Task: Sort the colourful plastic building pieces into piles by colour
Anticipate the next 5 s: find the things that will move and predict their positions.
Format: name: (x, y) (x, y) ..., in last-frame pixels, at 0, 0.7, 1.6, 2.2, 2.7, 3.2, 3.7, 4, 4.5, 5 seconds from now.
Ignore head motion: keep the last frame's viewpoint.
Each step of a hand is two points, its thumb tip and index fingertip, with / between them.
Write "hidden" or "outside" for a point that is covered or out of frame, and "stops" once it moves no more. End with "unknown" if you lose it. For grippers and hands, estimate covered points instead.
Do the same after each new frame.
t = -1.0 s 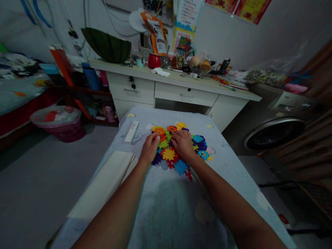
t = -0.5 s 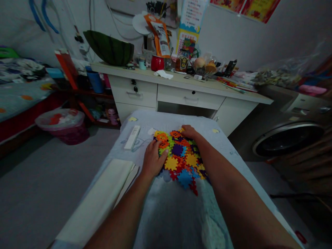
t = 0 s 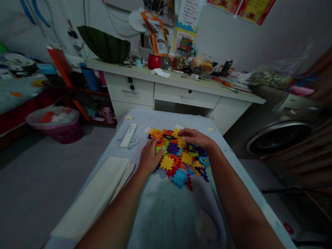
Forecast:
left hand: (163, 147)/(161, 140) (162, 147)/(160, 140) (163, 148)/(161, 141) (165, 149)/(162, 141) (165, 142)/(160, 139) (165, 132)/(164, 133) (167, 136)/(166, 135) (162, 138)/(161, 138) (165, 135)/(164, 136) (165, 134)/(165, 135)
right hand: (183, 138)/(180, 135) (192, 139)/(188, 137) (188, 141)/(184, 138) (196, 138)/(193, 139) (195, 139)/(192, 141) (195, 139)/(192, 140) (200, 136)/(194, 138) (194, 141)/(191, 141) stops

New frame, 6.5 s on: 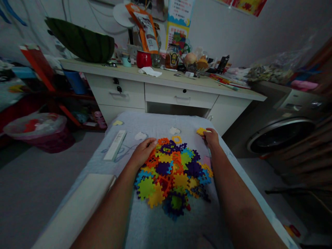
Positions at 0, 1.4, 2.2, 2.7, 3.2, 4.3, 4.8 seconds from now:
yellow square frame piece: (176, 140) (177, 139) (207, 128) (207, 130) (203, 128) stops
right hand: (203, 132)/(205, 129) (181, 144)/(178, 137) (207, 132)/(210, 130) (208, 134)/(208, 130) (204, 134)/(204, 131) (201, 133)/(199, 132) (185, 145)/(184, 145)

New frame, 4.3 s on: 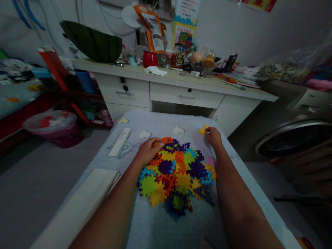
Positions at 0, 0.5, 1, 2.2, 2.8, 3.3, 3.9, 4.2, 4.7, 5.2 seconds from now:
purple square plastic piece: (186, 146) (186, 146) (180, 128) (177, 128) stops
purple toothed plastic piece: hidden hidden hidden (178, 142) (183, 133) (181, 130) stops
right hand: (206, 133)/(203, 132) (189, 145)/(188, 144) (184, 133)/(183, 128) (176, 144)/(173, 142) (185, 133)/(188, 130) (188, 135)/(184, 131) (178, 147)/(175, 142) (178, 148)/(175, 144) (176, 147)/(173, 141) (175, 148)/(174, 144)

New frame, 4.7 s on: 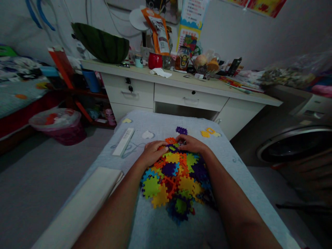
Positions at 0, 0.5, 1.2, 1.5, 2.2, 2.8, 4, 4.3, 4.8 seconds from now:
orange square plastic piece: (171, 140) (173, 143) (191, 136) (218, 144) (218, 148) stops
purple square frame piece: hidden hidden (172, 149) (172, 149) (172, 149) (177, 144) (207, 145) (182, 132) (178, 133)
right hand: (179, 149)/(176, 143) (178, 149)/(177, 145) (195, 140)/(193, 136) (221, 147)/(218, 143) (205, 144)/(205, 137) (180, 151)/(175, 141) (205, 148)/(207, 142) (181, 136)/(183, 131) (193, 148)/(191, 147)

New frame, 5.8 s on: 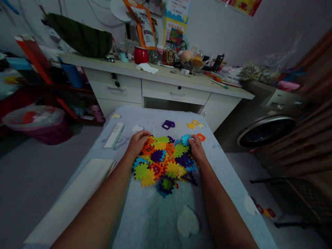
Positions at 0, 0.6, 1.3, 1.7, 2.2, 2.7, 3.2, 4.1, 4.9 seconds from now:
light blue square plastic piece: (186, 140) (208, 148) (206, 147) (206, 153) (206, 153) (206, 153) hidden hidden (206, 146)
left hand: (148, 138)/(151, 135) (150, 139)/(151, 136) (150, 152)/(147, 145) (148, 148)/(147, 144) (149, 148)/(148, 144) stops
right hand: (189, 139)/(187, 138) (210, 144)/(208, 142) (207, 146)/(205, 144) (205, 145)/(207, 141) (199, 142)/(199, 140) (206, 137)/(206, 134) (200, 142)/(198, 138) (200, 139)/(202, 137) (205, 149)/(205, 143)

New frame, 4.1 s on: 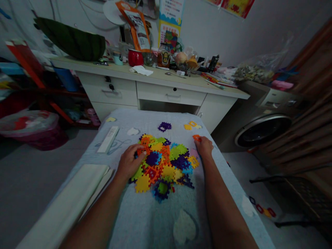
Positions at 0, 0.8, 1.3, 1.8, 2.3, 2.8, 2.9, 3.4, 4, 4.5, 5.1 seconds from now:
lime green square plastic piece: (181, 149) (181, 149) (181, 149) (182, 148) (210, 145) (207, 165) (206, 164) (209, 166) (208, 165) (207, 160) (212, 167)
right hand: (197, 140)/(199, 138) (202, 151)/(202, 144) (185, 150)/(185, 144) (184, 148)/(183, 146) (212, 145)/(209, 144) (204, 169)/(206, 161) (204, 168)/(206, 161) (203, 149)/(208, 143) (204, 162)/(208, 154) (201, 160)/(204, 154) (189, 149)/(188, 148)

